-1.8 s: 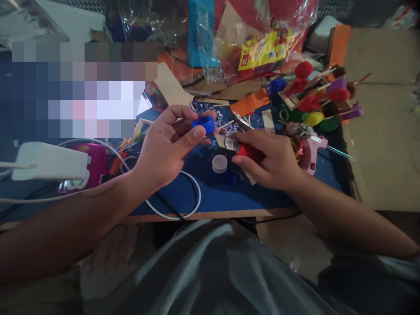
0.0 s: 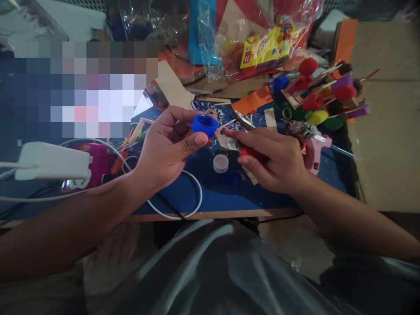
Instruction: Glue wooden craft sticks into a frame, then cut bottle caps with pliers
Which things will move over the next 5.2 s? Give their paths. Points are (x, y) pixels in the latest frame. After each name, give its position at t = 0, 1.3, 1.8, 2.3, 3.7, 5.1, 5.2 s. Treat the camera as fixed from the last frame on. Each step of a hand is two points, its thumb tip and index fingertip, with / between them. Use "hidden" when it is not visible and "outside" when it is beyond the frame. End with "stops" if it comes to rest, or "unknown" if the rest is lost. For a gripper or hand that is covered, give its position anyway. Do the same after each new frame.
blue bottle cap: (204, 126) (205, 125) (206, 127) (209, 136) (213, 143) stops
left hand: (210, 140)/(198, 120) (214, 141)/(201, 117) (218, 147)/(205, 119) (217, 157)/(208, 124) (220, 164)/(216, 133) (220, 162)/(225, 130) (220, 163)/(228, 132)

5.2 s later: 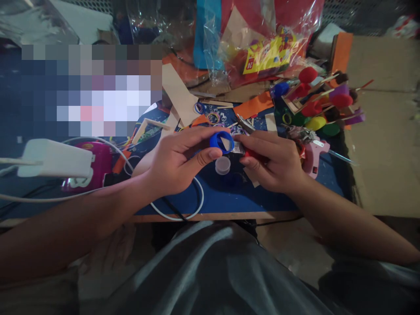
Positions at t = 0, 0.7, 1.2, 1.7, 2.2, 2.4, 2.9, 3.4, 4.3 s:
blue bottle cap: (221, 143) (218, 138) (221, 141) (220, 139) (218, 138) (218, 139) (219, 140) (214, 134) (219, 139)
left hand: (225, 164)/(234, 134) (228, 164)/(221, 130) (229, 166)/(225, 133) (225, 146)/(227, 136) (227, 154)/(222, 131) (226, 157)/(225, 134) (226, 152)/(227, 133) (225, 149)/(215, 129) (230, 162)/(216, 123)

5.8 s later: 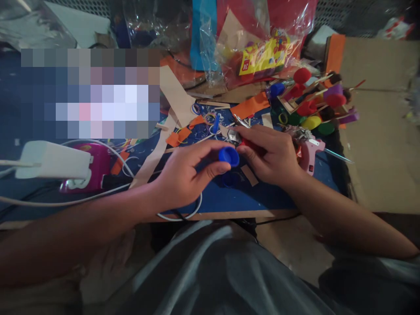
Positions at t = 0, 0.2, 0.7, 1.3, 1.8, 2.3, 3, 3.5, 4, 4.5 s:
red utility knife: (243, 142) (247, 137) (252, 136) (247, 128) (249, 136) (251, 157) (259, 171) hidden hidden hidden
blue bottle cap: (228, 157) (219, 141) (223, 162) (210, 144) (220, 160) (220, 156) (215, 145) (214, 143) (211, 149) (206, 154)
white bottle cap: (222, 165) (222, 165) (222, 165) (222, 165) (222, 165) (222, 165) (222, 165) (221, 167) (234, 158) (237, 157)
left hand: (234, 161)/(233, 149) (225, 150)/(222, 132) (225, 170)/(226, 152) (212, 152)/(212, 138) (225, 168)/(222, 154) (221, 165)/(223, 148) (215, 158)/(219, 139) (211, 155)/(218, 137) (210, 156)/(212, 142) (211, 160)/(208, 149)
right hand: (236, 149)/(226, 132) (240, 144)/(232, 128) (240, 144)/(237, 126) (244, 139)/(238, 116) (237, 145)/(230, 126) (248, 158)/(235, 144) (249, 171)/(239, 161) (217, 177)/(215, 155) (229, 163)/(224, 146) (237, 162)/(226, 149)

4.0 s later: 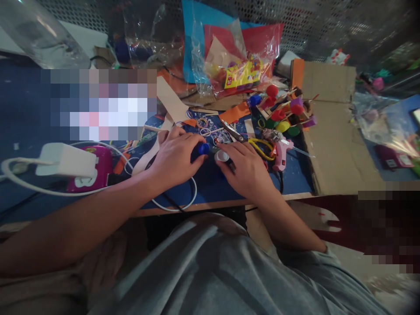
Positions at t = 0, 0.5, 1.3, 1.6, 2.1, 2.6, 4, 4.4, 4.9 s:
blue bottle cap: (203, 149) (199, 153) (213, 156) (213, 157) (216, 159) (215, 159) (215, 162) (206, 144) (203, 141)
blue bottle cap: (221, 171) (221, 171) (221, 171) (221, 171) (221, 171) (221, 171) (221, 171) (221, 171) (229, 161)
white bottle cap: (222, 156) (225, 155) (220, 159) (220, 161) (223, 163) (223, 163) (220, 164) (212, 144) (210, 141)
left hand: (203, 155)/(204, 143) (204, 158)/(200, 149) (224, 169)/(215, 154) (225, 171)/(215, 156) (227, 178)/(220, 157) (227, 177)/(216, 154) (226, 182)/(217, 157) (220, 160)/(207, 142) (216, 154)/(204, 137)
right hand: (218, 160)/(214, 147) (224, 159)/(215, 149) (221, 162)/(215, 154) (219, 162)/(208, 151) (219, 166)/(213, 157) (217, 167)/(214, 158) (218, 168)/(211, 159) (217, 178)/(221, 162) (229, 166)/(223, 161)

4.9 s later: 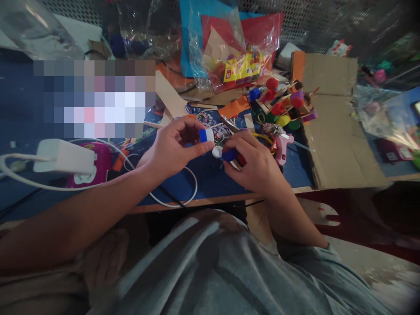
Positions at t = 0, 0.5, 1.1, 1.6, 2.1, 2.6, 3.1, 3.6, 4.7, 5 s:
blue bottle cap: (203, 136) (203, 135) (204, 137) (204, 137) (207, 143) (212, 152) (213, 155) (213, 154) (202, 137) (199, 138)
blue bottle cap: (229, 155) (220, 150) (219, 155) (220, 158) (229, 151) (237, 157) (233, 162) (233, 162) (222, 157) (228, 157)
white bottle cap: (209, 135) (209, 135) (210, 137) (210, 137) (214, 143) (219, 153) (220, 156) (220, 156) (208, 137) (205, 139)
white bottle cap: (217, 151) (215, 153) (212, 155) (213, 158) (235, 152) (230, 156) (226, 160) (226, 160) (213, 157) (213, 156)
left hand: (216, 148)/(204, 131) (217, 147)/(204, 131) (218, 149)/(204, 132) (216, 151)/(204, 133) (220, 156)/(208, 139) (224, 172)/(213, 148) (224, 172)/(215, 151) (225, 171)/(216, 150) (209, 147)/(207, 130) (205, 146)/(210, 132)
right hand: (229, 161)/(223, 156) (215, 154)/(209, 143) (210, 162)/(211, 150) (210, 164)/(209, 153) (222, 156)/(226, 146) (221, 161)/(226, 151) (216, 166)/(225, 156) (214, 166)/(225, 157) (219, 160)/(212, 154) (217, 161)/(221, 155)

